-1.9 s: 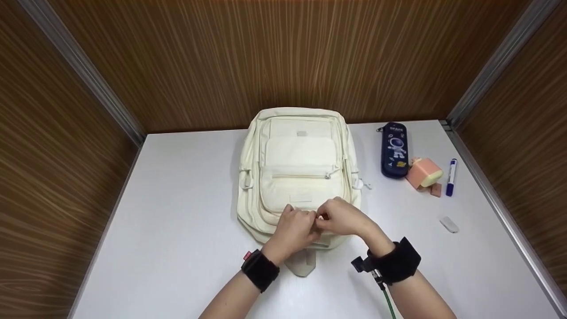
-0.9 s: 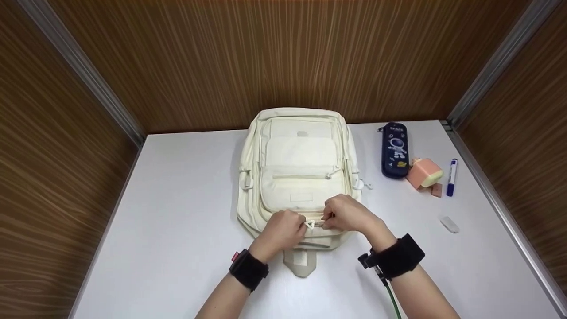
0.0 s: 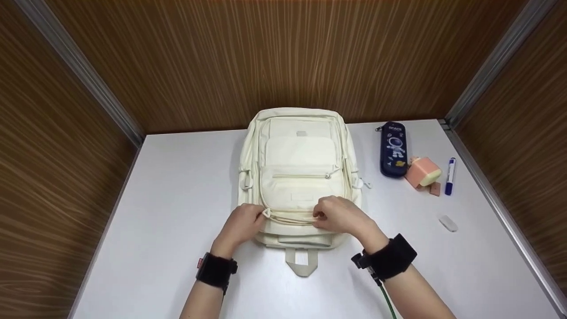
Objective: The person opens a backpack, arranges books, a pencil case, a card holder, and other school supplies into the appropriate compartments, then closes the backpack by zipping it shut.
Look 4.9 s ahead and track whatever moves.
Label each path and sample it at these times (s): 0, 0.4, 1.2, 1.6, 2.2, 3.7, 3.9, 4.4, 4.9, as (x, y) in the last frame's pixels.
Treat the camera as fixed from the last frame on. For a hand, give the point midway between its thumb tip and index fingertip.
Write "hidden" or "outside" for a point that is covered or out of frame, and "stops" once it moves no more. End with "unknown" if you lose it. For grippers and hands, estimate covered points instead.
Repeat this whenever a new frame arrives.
left hand: (268, 215) (266, 217) (255, 201) (254, 189) (255, 185) (255, 166) (256, 166) (275, 194) (276, 190)
right hand: (321, 220) (311, 220) (314, 217) (316, 215) (315, 213) (313, 213) (312, 211) (312, 207) (316, 203)

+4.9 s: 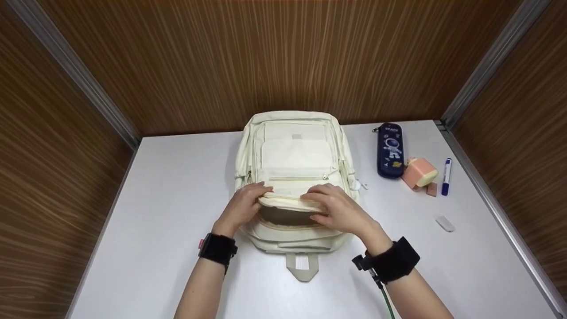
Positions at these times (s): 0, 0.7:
left hand: (273, 192) (274, 180)
right hand: (313, 205) (337, 171)

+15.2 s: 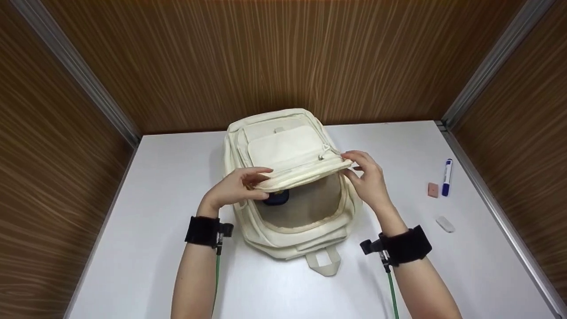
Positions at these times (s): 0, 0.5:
right hand: (346, 160) (362, 163)

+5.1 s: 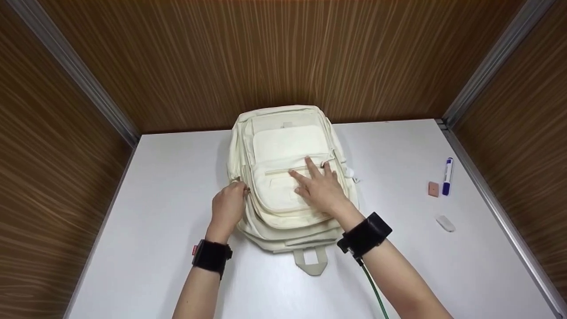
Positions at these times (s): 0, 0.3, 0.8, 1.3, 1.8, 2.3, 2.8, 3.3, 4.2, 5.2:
left hand: (253, 189) (256, 200) (262, 216) (276, 231) (270, 225) (271, 222) (265, 220) (267, 218) (262, 215) (266, 206)

